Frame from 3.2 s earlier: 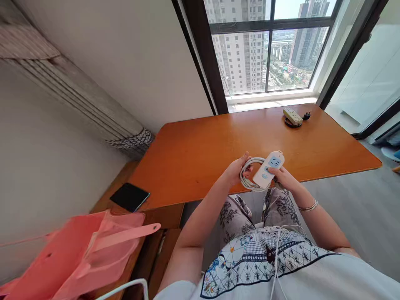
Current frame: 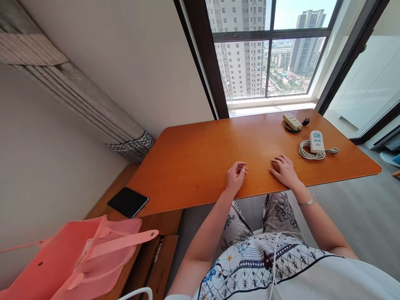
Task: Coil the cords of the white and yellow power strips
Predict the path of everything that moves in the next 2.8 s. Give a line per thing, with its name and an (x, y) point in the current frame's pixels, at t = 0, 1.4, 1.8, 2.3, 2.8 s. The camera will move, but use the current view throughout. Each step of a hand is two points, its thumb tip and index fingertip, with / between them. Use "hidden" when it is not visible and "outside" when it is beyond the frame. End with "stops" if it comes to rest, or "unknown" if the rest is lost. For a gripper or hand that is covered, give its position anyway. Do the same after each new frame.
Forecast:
left hand: (246, 167)/(246, 165) (246, 169)/(248, 168) (246, 170)/(249, 170) stops

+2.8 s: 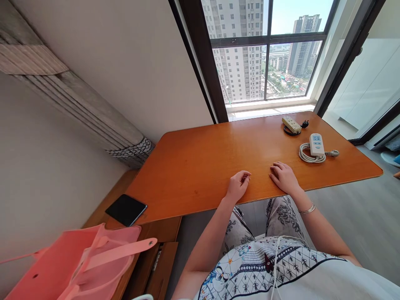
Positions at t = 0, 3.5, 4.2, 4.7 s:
right hand: (270, 174)/(270, 168) (325, 144)/(336, 124) (303, 150)/(321, 142) (307, 149)/(313, 142)

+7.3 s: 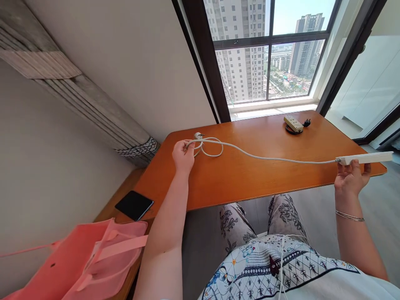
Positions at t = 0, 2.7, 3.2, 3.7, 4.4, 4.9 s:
white power strip with white cord: (366, 158) (349, 149) (348, 148) (337, 146) (322, 144) (321, 145)
right hand: (350, 161)/(366, 161) (337, 152)/(353, 150) (335, 152)/(353, 150) unknown

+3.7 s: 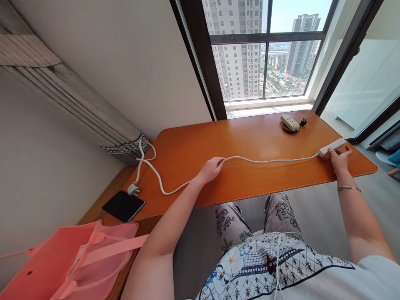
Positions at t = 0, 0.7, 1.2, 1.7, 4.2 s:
white power strip with white cord: (331, 146) (318, 143) stops
yellow power strip with black cord: (290, 122) (290, 122) (290, 122) (292, 129) (260, 162)
left hand: (224, 162)/(227, 161) (225, 168)/(224, 158) (227, 173)/(227, 166) (228, 174)/(228, 168) (246, 166)/(247, 166)

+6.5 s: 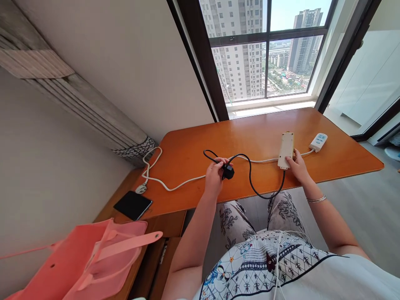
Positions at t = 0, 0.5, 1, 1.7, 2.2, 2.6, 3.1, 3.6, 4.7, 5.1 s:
white power strip with white cord: (319, 142) (319, 142) (319, 142) (319, 142) (319, 142) (317, 143) (300, 148) (267, 152) (265, 155) (248, 154)
yellow power strip with black cord: (286, 151) (376, 148) (337, 146) (337, 151) (337, 151) (336, 151) (307, 158) (287, 159) (281, 157) (259, 165)
left hand: (223, 159)/(223, 164) (143, 159)/(150, 159) (161, 165)/(162, 170) (208, 160)/(206, 155) (230, 173)/(226, 159) (231, 167)/(230, 165) (232, 128)/(231, 131) (240, 147)/(237, 147) (263, 141)/(263, 145) (243, 139)/(240, 147)
right hand: (285, 157)/(287, 148) (368, 147)/(371, 143) (329, 148)/(336, 149) (302, 151)/(305, 143) (248, 164)/(246, 154) (248, 165)/(243, 159) (233, 86)/(243, 96) outside outside outside

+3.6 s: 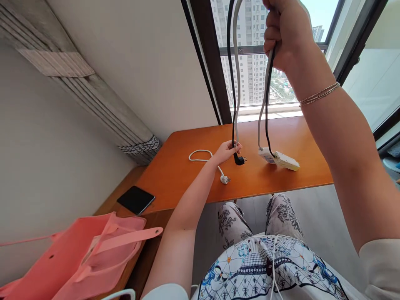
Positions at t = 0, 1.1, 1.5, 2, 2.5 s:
white power strip with white cord: (267, 155) (266, 157) (249, 156) (245, 155) (242, 158)
yellow power strip with black cord: (287, 162) (281, 160) (260, 167) (256, 165) (252, 163)
left hand: (243, 148)/(239, 148) (264, 143)/(265, 148) (245, 141)/(243, 148) (242, 140)/(240, 148) (239, 137)/(238, 144)
right hand: outside/(271, 4) outside (317, 15)/(319, 21) (338, 26)/(341, 23) (329, 47)/(332, 50)

